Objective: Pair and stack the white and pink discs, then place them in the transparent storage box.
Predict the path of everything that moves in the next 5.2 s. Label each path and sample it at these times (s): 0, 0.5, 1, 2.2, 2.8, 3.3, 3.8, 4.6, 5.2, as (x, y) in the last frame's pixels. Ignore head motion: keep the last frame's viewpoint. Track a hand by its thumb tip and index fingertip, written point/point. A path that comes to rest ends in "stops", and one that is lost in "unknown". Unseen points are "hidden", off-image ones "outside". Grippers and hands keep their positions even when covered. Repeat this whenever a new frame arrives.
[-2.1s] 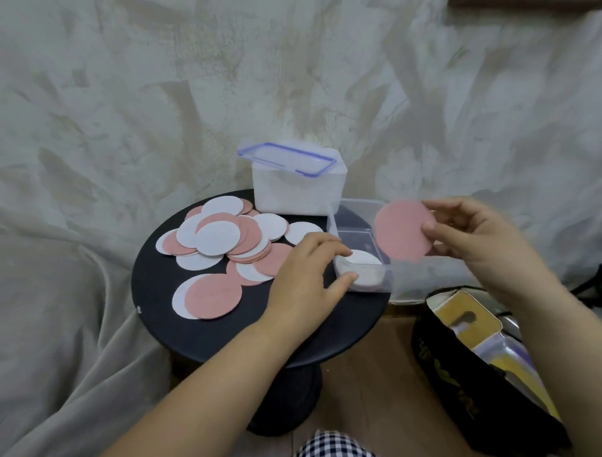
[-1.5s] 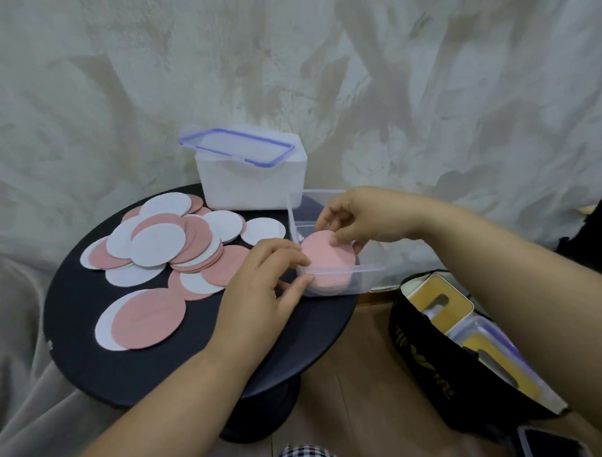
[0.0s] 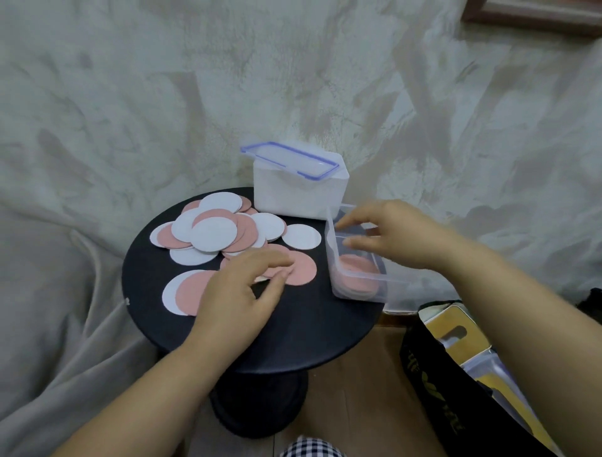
pink disc: (199, 292) (215, 299) (213, 300) (228, 309) (175, 312) (216, 313) hidden hidden hidden
pink disc: (271, 256) (269, 261) (284, 298) (235, 302) (178, 307) (220, 304) (260, 302) hidden hidden
white disc: (250, 269) (250, 269) (282, 301) (279, 314) (270, 290) (240, 311) (256, 320) stops
left hand: (286, 271)/(295, 261) (218, 324)/(222, 310) (207, 310)/(212, 308) (214, 305)/(213, 296) (161, 312)/(162, 303) (213, 310)/(208, 297) (240, 322)/(235, 282) (235, 321)/(242, 295) (235, 321)/(240, 302)
right hand: (342, 241)/(331, 228) (255, 296)/(258, 258) (274, 323)/(280, 285) (265, 287)/(269, 282) (283, 290)/(284, 291) (275, 279)/(260, 289) (276, 312)/(281, 272) (280, 318)/(275, 293) (287, 315)/(279, 290)

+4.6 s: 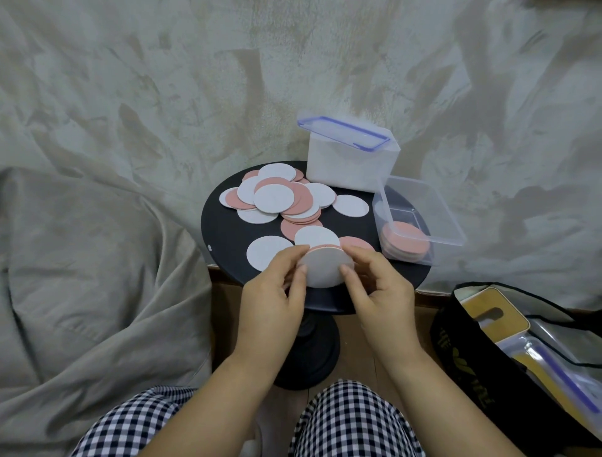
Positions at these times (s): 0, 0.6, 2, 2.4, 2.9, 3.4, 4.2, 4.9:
white disc: (325, 267) (329, 264) (411, 232) stops
white disc: (270, 253) (270, 253) (270, 253) (270, 253) (270, 253) (273, 253) (299, 267) (247, 268)
pink disc: (357, 250) (357, 250) (357, 250) (357, 250) (357, 250) (357, 250) (353, 283) (255, 259)
left hand: (304, 265)/(310, 244) (303, 266)/(311, 248) (401, 241)/(399, 220) (402, 240)/(399, 220) (400, 240)/(397, 216) (288, 264)/(283, 258) (284, 258)/(297, 254) (239, 259)/(237, 253)
right hand: (342, 265)/(340, 242) (347, 264)/(344, 241) (411, 222)/(401, 219) (405, 231)/(398, 221) (403, 227)/(393, 209) (325, 254)/(317, 228) (367, 276)/(365, 273) (311, 282)/(316, 250)

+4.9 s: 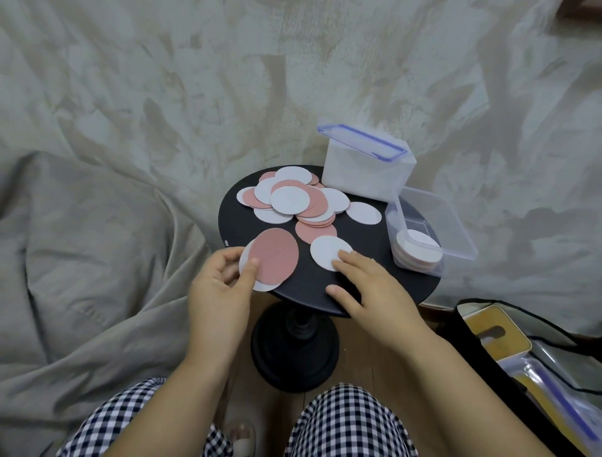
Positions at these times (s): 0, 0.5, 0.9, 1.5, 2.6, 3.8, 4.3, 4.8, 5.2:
white disc: (263, 265) (292, 270) (329, 272) hidden hidden hidden hidden hidden hidden
pink disc: (273, 256) (305, 265) (342, 273) hidden hidden hidden hidden hidden hidden
white disc: (331, 253) (353, 287) (351, 275) (341, 269) (342, 267) (425, 239) stops
left hand: (258, 255)/(257, 249) (287, 265)/(284, 260) (330, 278)/(338, 250) (319, 265)/(325, 235) (316, 265)/(324, 252) (417, 253)/(424, 228) (417, 253)/(415, 230) (415, 254)/(413, 231) (370, 239)/(368, 226)
right hand: (324, 284)/(329, 253) (364, 291)/(359, 287) (361, 263)/(361, 242) (356, 270)/(361, 242) (363, 268)/(365, 246) (433, 223)/(424, 219) (422, 237)/(414, 228) (421, 244)/(410, 229) (410, 206)/(400, 192)

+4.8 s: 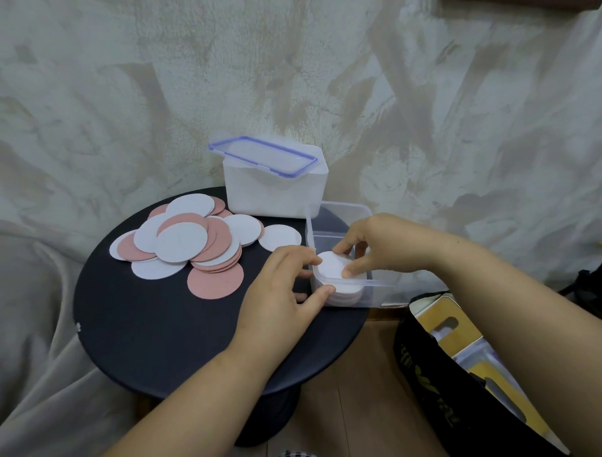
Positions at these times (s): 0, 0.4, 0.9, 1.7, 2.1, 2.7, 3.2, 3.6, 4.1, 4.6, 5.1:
white disc: (181, 241) (181, 241) (179, 240) (191, 279) (151, 273) (114, 291) (94, 321) (73, 329) (154, 319) hidden hidden
pink disc: hidden hidden hidden (210, 272) (204, 278) (196, 274) (95, 315) (73, 324) (154, 315) hidden hidden
pink disc: (184, 231) (184, 231) (184, 231) (184, 231) (184, 231) (184, 231) (183, 252) (187, 244) (193, 294) (234, 312) (226, 322)
left hand: (330, 288)/(323, 261) (268, 285)/(269, 265) (185, 267)/(169, 229) (193, 298)/(195, 273) (122, 284)/(136, 275) (82, 303)/(99, 292) (70, 326)/(78, 315) (51, 335)/(56, 325) (133, 323)/(141, 301) (187, 325)/(187, 275) (183, 333)/(178, 302)
right hand: (339, 271)/(328, 252) (311, 233)/(300, 217) (194, 263)/(201, 226) (208, 288)/(212, 245) (212, 304)/(215, 268) (221, 248)/(211, 259) (176, 262)/(177, 244) (182, 253)/(184, 245) (190, 276)/(178, 271) (239, 316)/(237, 269) (242, 325)/(225, 306)

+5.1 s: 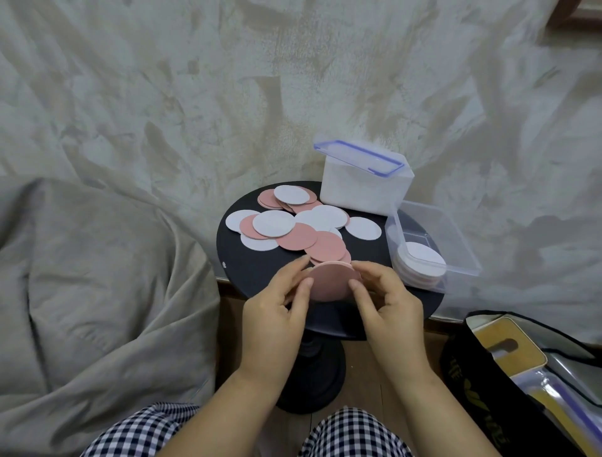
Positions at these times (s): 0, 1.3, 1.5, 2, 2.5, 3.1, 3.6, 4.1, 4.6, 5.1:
pink disc: (331, 282) (331, 286) (359, 271) (441, 244) (424, 256) (419, 259) (421, 260) (424, 256) stops
pink disc: (296, 236) (296, 236) (296, 236) (296, 236) (296, 236) (296, 236) (296, 236) (299, 237) (301, 273) (293, 301)
pink disc: (325, 246) (325, 246) (325, 246) (325, 246) (325, 246) (325, 246) (325, 246) (325, 246) (339, 270) (360, 313)
left hand: (310, 279)/(311, 255) (306, 287)/(314, 273) (330, 275)/(334, 257) (422, 267)/(411, 234) (421, 270)/(412, 239) (421, 270)/(413, 239) (417, 268)/(410, 238) (301, 246)/(301, 229) (312, 290)/(307, 282) (294, 322)/(299, 312)
right hand: (349, 283)/(347, 263) (352, 286)/(350, 266) (378, 274)/(382, 253) (459, 237)/(450, 225) (432, 242)/(419, 236) (420, 259)/(413, 238) (421, 261)/(410, 239) (340, 247)/(330, 229) (337, 288)/(335, 261) (363, 344)/(358, 317)

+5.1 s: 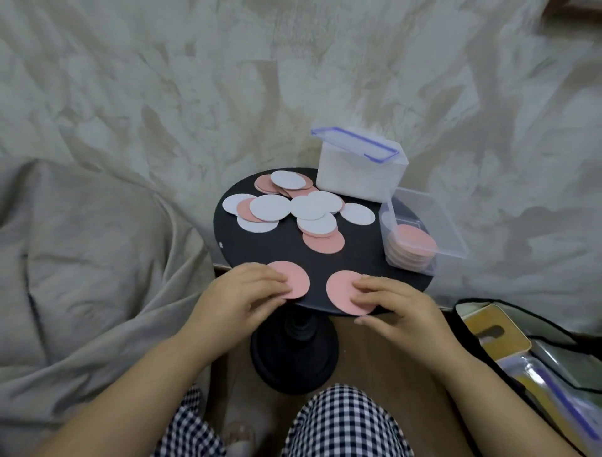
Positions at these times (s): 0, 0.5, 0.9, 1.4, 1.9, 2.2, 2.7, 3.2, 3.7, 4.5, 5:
pink disc: (287, 280) (317, 283) (269, 269) (266, 271) (266, 262) (277, 256) hidden hidden hidden hidden hidden
pink disc: (351, 292) (324, 277) (273, 263) (270, 265) (270, 255) (280, 248) hidden hidden hidden hidden hidden
pink disc: (324, 240) (324, 240) (322, 239) (337, 283) (343, 262) (330, 256) (322, 260) (322, 272) (325, 271) (419, 227) (422, 233)
pink disc: (319, 229) (319, 229) (319, 229) (319, 265) (317, 245) (319, 246) stops
left hand: (287, 298)/(292, 289) (307, 276)/(315, 265) (258, 265)/(259, 255) (256, 266)/(259, 255) (257, 257)/(258, 250) (269, 250)/(272, 241) (301, 260)/(308, 225) (302, 267)/(308, 244) (303, 268)/(310, 253) (386, 250)/(382, 228) (416, 254)/(404, 221)
right hand: (353, 320)/(348, 295) (338, 264)/(344, 260) (312, 267)/(319, 234) (331, 324)/(332, 286) (346, 260)/(340, 254) (341, 244)/(334, 240) (339, 253)/(333, 225) (339, 270)/(336, 239) (348, 272)/(342, 242) (440, 225)/(442, 202) (441, 221)/(425, 205)

